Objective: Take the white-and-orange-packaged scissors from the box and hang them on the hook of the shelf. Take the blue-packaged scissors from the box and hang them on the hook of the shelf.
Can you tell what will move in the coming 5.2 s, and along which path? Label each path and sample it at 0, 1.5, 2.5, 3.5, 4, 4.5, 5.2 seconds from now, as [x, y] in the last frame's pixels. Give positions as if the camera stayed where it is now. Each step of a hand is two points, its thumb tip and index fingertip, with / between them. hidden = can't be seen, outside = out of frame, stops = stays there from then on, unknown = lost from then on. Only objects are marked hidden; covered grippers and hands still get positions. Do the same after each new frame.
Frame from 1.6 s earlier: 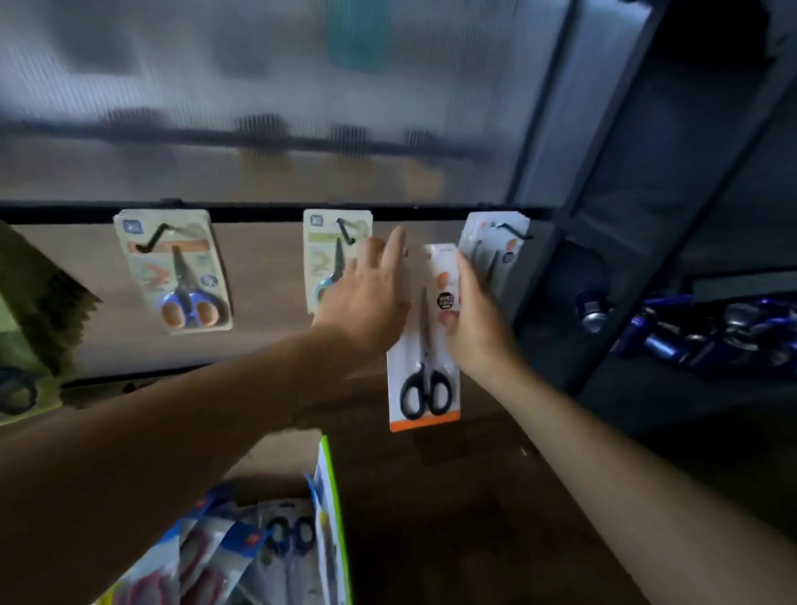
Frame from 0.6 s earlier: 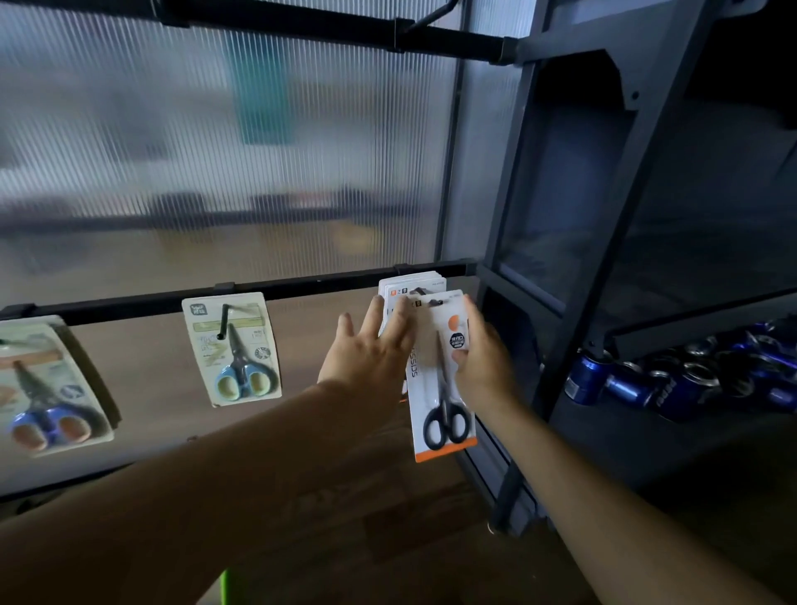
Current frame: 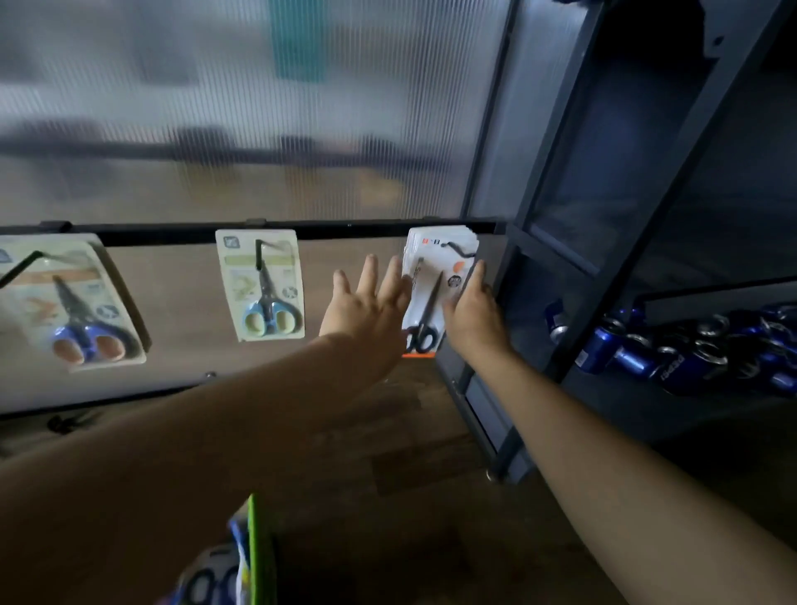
white-and-orange pack of black scissors: [432, 303] [399, 323] stops
left hand: [406, 325]/[408, 265] outside outside outside outside outside unknown
right hand: [451, 294]/[483, 259] outside outside/[79, 568] outside outside outside unknown

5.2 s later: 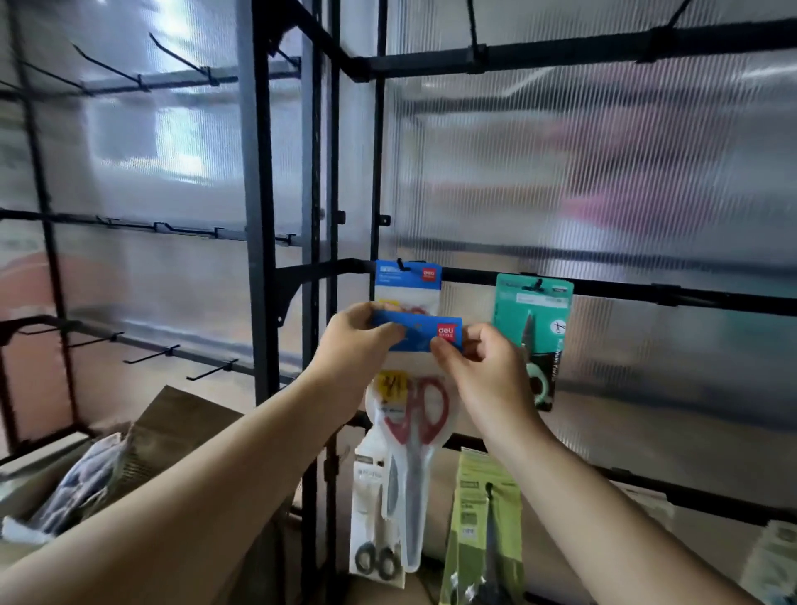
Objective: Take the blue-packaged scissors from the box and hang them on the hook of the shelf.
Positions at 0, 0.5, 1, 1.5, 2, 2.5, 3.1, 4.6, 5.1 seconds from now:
blue-topped packs of red scissors: [415, 422] [403, 364] [404, 341] [410, 352] [409, 340] hidden hidden [400, 313] [400, 313]
blue-topped packs of red scissors: outside outside outside outside outside outside outside outside [478, 537]
left hand: [403, 328]/[406, 319] [391, 278]/[386, 269] [392, 247]/[377, 238] [395, 264]/[386, 253] [397, 289]/[374, 267] outside/[498, 571] outside outside [464, 443]/[456, 459]
right hand: [433, 337]/[443, 339] [422, 281]/[421, 299] [424, 254]/[419, 273] [430, 267]/[427, 288] [428, 284]/[443, 285] outside outside outside/[593, 594] [501, 449]/[499, 442]

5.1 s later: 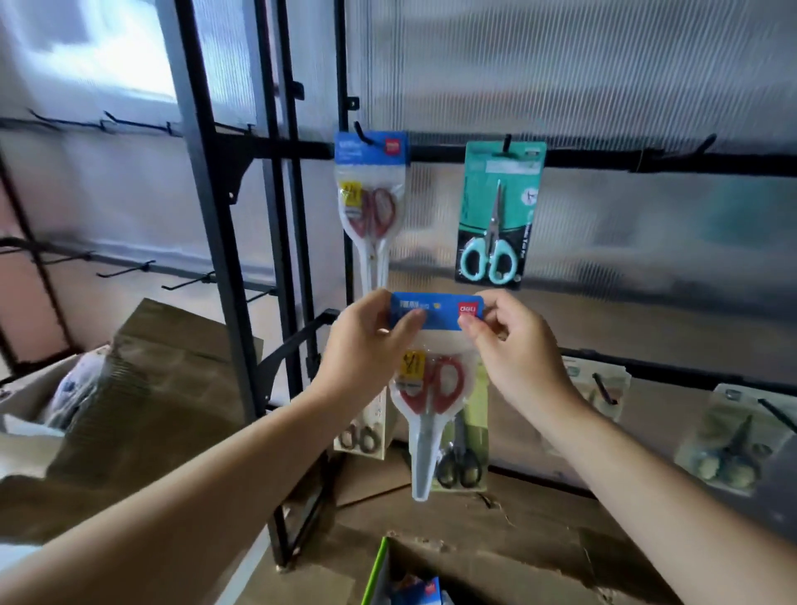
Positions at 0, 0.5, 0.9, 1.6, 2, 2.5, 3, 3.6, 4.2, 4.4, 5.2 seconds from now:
blue-topped packs of red scissors: [431, 384] [376, 285] [368, 230] [376, 238] [378, 225] [365, 218] stops
left hand: [423, 307]/[415, 323] [353, 185]/[338, 167] [336, 112]/[319, 89] [345, 136]/[332, 120] [358, 183]/[326, 128] [506, 388]/[484, 325] outside/[557, 537] outside/[445, 590] outside outside outside/[460, 596]
right hand: [461, 316]/[459, 309] [406, 187]/[405, 170] [392, 117]/[394, 106] [395, 137]/[398, 134] [393, 183]/[409, 148] [528, 401]/[531, 350] outside/[601, 598] outside outside outside outside

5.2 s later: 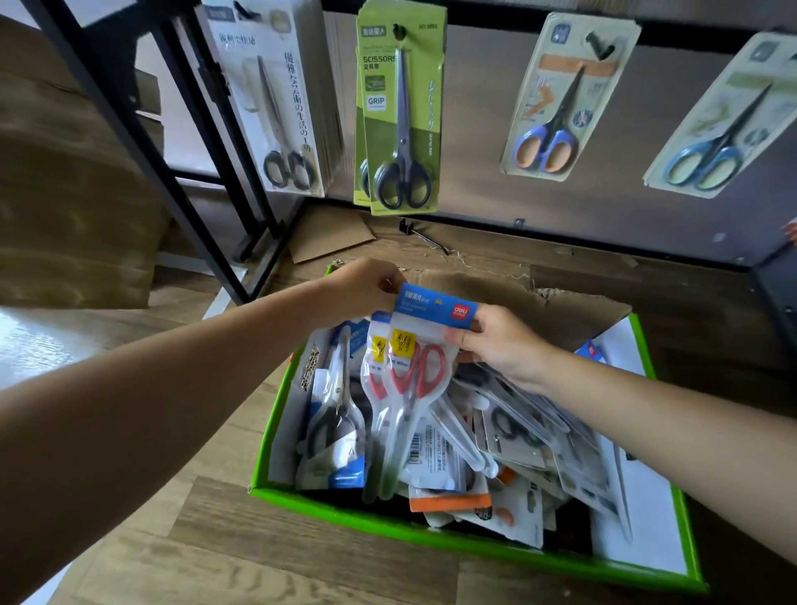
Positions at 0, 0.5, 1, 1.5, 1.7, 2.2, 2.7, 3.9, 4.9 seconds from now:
blue-topped packs of red scissors: [415, 374] [404, 355] [388, 233] outside outside outside outside hidden hidden
blue-topped packs of black scissors: hidden hidden [411, 376] [411, 376] [411, 376] [411, 376] [411, 376] [411, 376] [430, 407]
left hand: [398, 307]/[402, 299] [398, 289]/[402, 269] [372, 166]/[375, 137] outside outside unknown
right hand: [442, 335]/[435, 317] [425, 311]/[428, 287] [423, 152]/[407, 155] outside outside unknown

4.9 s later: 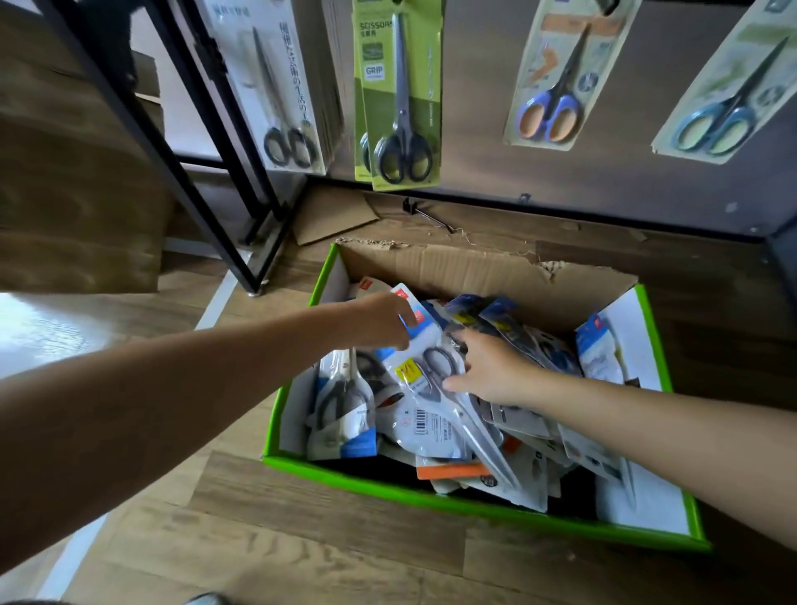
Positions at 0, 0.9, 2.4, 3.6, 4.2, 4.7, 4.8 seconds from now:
blue-topped packs of black scissors: [436, 380] [435, 365] [432, 152] outside outside outside outside
left hand: [401, 345]/[414, 330] [386, 312]/[395, 308] [418, 21]/[418, 32] unknown
right hand: [444, 383]/[454, 346] [473, 348]/[485, 330] [457, 1]/outside unknown

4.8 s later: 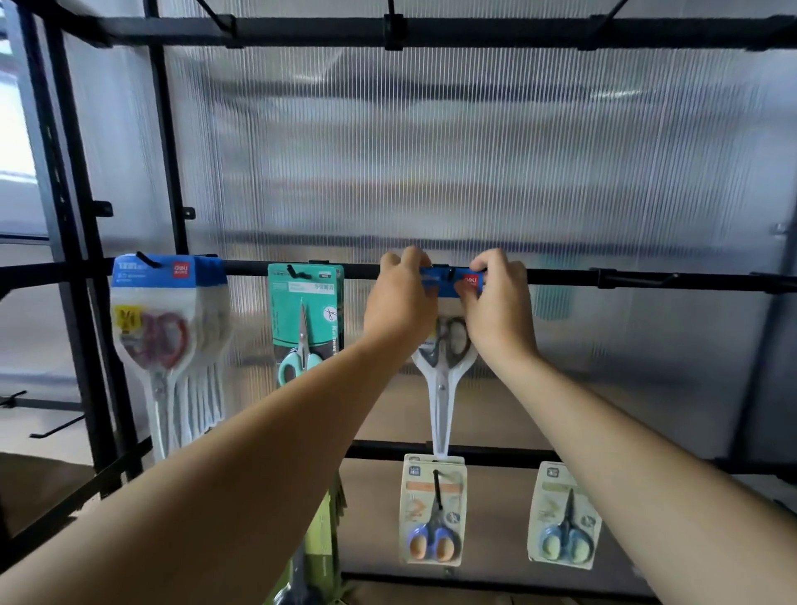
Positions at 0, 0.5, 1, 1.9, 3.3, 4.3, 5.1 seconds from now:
left hand: [428, 284]/[427, 260] [412, 385]/[395, 313] outside/[332, 590] outside outside outside outside
right hand: [465, 280]/[471, 267] [428, 379]/[449, 337] outside outside outside outside outside

